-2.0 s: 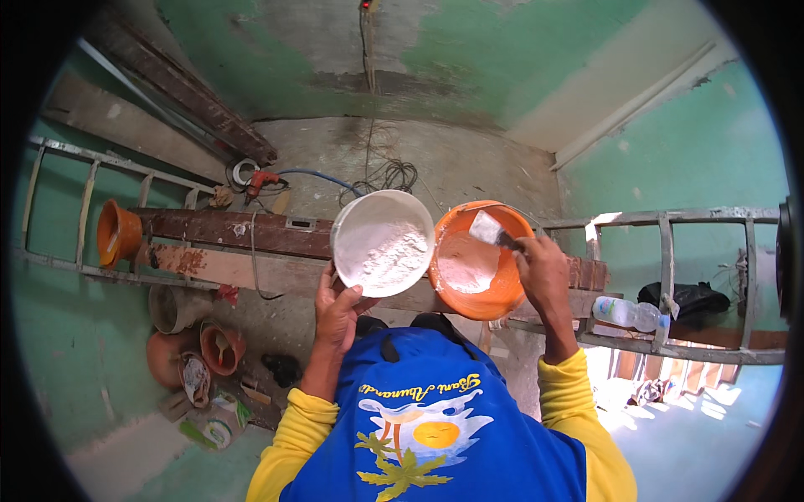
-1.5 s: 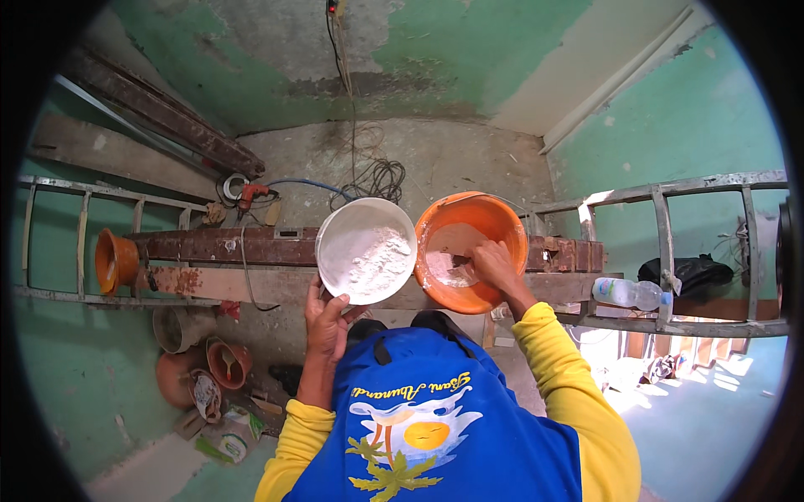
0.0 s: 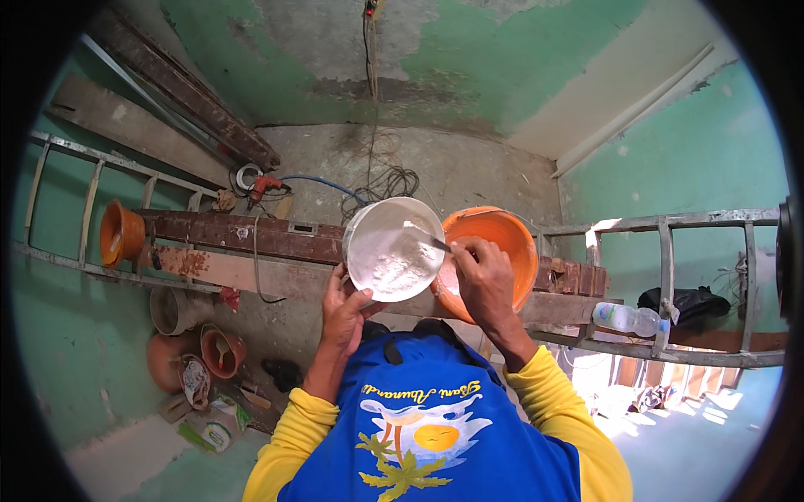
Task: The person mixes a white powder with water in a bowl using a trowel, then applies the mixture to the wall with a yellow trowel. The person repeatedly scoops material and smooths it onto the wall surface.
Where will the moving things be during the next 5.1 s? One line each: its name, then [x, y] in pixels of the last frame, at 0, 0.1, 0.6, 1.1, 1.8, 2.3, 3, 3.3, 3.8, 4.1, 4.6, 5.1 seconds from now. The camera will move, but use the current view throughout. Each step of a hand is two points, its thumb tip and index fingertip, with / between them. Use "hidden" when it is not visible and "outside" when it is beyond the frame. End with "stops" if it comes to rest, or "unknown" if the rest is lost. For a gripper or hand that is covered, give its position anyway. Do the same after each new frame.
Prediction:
white plastic bowl: [394, 250] [395, 249] [393, 249] [384, 248] [387, 249] [387, 246] [380, 251] [372, 250] [380, 252] [382, 250] [386, 251] [373, 250]
metal trowel with dark handle: [437, 243] [438, 239] [448, 229] [488, 253] [468, 265] [447, 253] [477, 232] [483, 275] [468, 270] [479, 260] [427, 254] [474, 267]
left hand: [369, 290]/[354, 261] [369, 290]/[354, 262] [369, 290]/[353, 259] [362, 291]/[345, 261] [363, 289]/[349, 263] [363, 287]/[348, 260] [359, 295]/[342, 265] [352, 296]/[335, 266] [356, 295]/[342, 267] [357, 293]/[344, 267] [361, 293]/[344, 264] [350, 293]/[337, 264]
right hand: [462, 261]/[458, 246] [463, 260]/[459, 245] [478, 247]/[472, 231] [510, 269]/[509, 258] [483, 275]/[482, 267] [477, 271]/[476, 257] [495, 255]/[496, 238] [499, 277]/[499, 276] [485, 277]/[484, 271] [497, 277]/[499, 267] [454, 273]/[453, 258] [487, 275]/[488, 270]

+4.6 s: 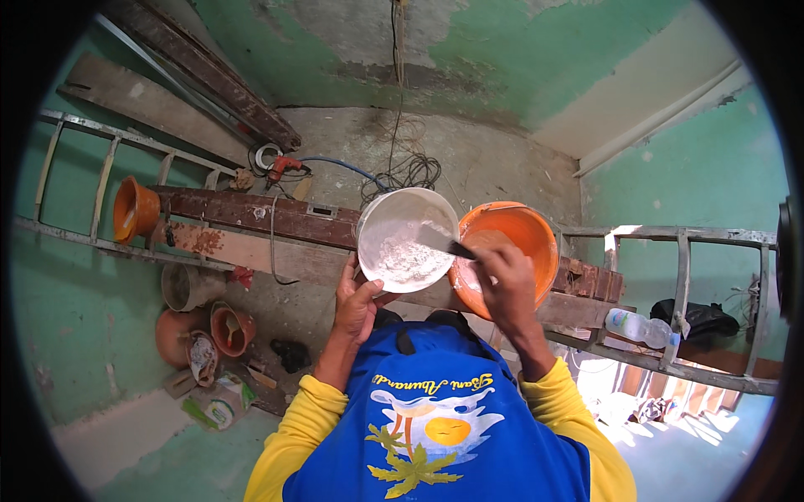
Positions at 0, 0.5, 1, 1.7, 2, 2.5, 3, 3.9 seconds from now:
white plastic bowl: [407, 240] [394, 238] [399, 237] [380, 241] [364, 248] [358, 253] stops
metal trowel with dark handle: [450, 246] [494, 262] [492, 261] [416, 250] [400, 244] [366, 273] [398, 236] [371, 272]
left hand: [379, 281]/[363, 251] [368, 280]/[356, 251] [372, 280]/[360, 252] [358, 284]/[341, 255] [344, 287]/[331, 260] [337, 290]/[326, 264] [335, 289]/[324, 263] [340, 285]/[324, 260]
right hand: [476, 267]/[476, 252] [506, 271]/[507, 265] [509, 270]/[508, 262] [442, 267]/[441, 254] [424, 259]/[421, 245] [392, 279]/[388, 268] [414, 256]/[412, 246] [385, 285]/[388, 278]

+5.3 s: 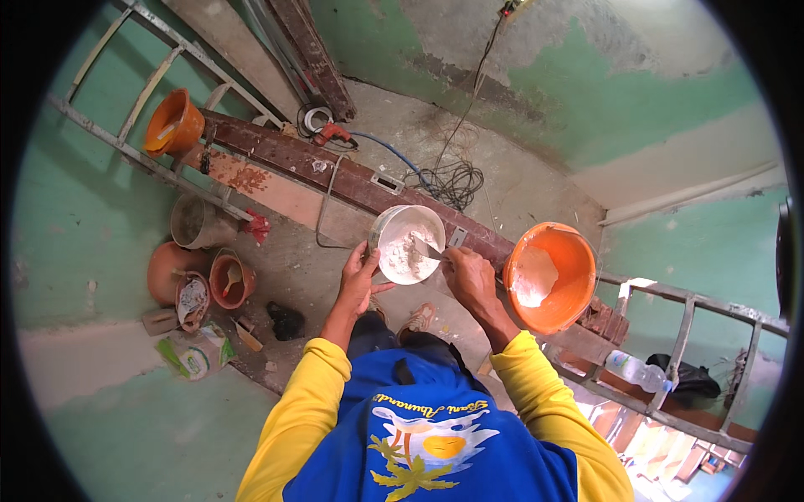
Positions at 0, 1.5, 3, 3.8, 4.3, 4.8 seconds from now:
metal trowel with dark handle: [433, 254] [447, 232] [415, 256] [421, 255] [437, 250] [439, 260]
right hand: [446, 266]/[445, 262] [453, 241]/[450, 235] [428, 260]/[427, 255] [429, 271]/[426, 262] [445, 270]/[443, 266] [445, 274]/[446, 269]

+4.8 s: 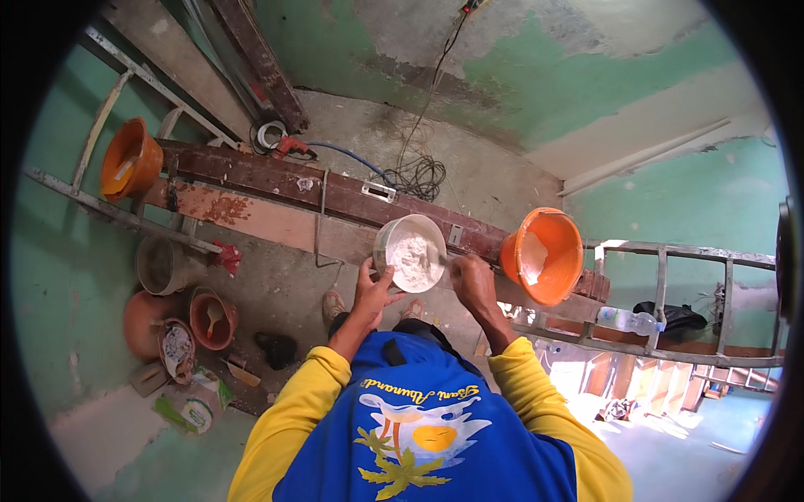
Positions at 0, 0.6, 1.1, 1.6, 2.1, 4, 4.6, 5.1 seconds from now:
metal trowel with dark handle: [443, 260] [437, 247] [429, 264] [421, 271] [435, 256] [433, 262] [423, 268] [417, 263]
right hand: [452, 272]/[452, 267] [450, 267]/[447, 261] [445, 273]/[439, 266] [441, 280]/[437, 274] [444, 271]/[440, 265] [445, 271]/[445, 265] [431, 276]/[428, 271] [435, 262]/[433, 259]

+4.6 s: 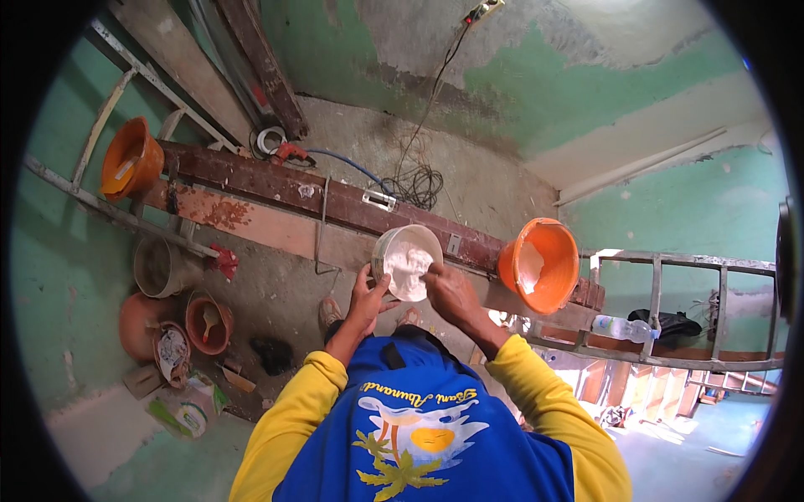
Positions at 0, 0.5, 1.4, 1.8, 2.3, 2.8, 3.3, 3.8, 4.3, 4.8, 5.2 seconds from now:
metal trowel with dark handle: [423, 276] [417, 271] [425, 272] [428, 268] [445, 258] [429, 267] [428, 258] [427, 256] [419, 276] [431, 262] [423, 272]
right hand: [430, 284]/[427, 279] [435, 270]/[433, 267] [437, 277]/[434, 272] [435, 283]/[431, 276] [447, 269]/[446, 263] [437, 282]/[432, 275] [438, 276]/[431, 269] [439, 273]/[433, 267] [435, 287]/[431, 281] [437, 275]/[434, 269] [433, 280]/[428, 274]

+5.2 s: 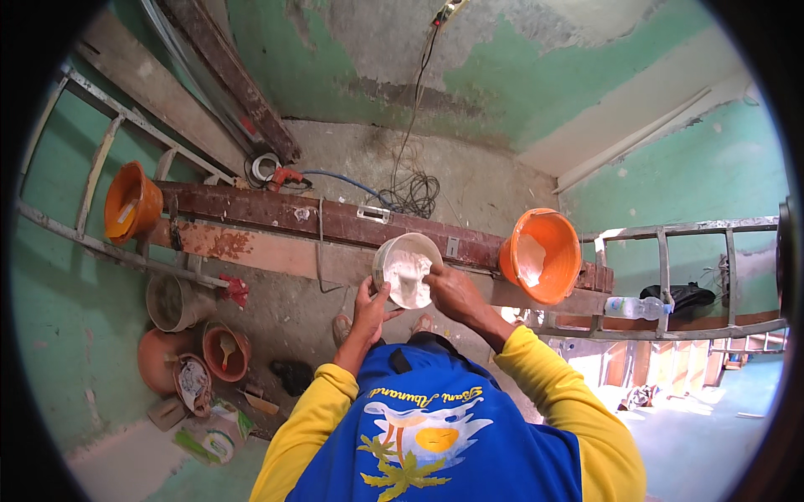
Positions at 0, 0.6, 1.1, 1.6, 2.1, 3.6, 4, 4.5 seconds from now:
metal trowel with dark handle: [423, 279] [446, 268] [431, 271] [421, 277] [422, 267] [422, 288] [429, 292] [418, 285]
right hand: [434, 285]/[429, 279] [448, 276]/[447, 272] [438, 282]/[438, 276] [430, 290]/[426, 285] [436, 276]/[430, 270] [436, 287]/[431, 280] [440, 293]/[440, 289] [430, 283]/[429, 278]

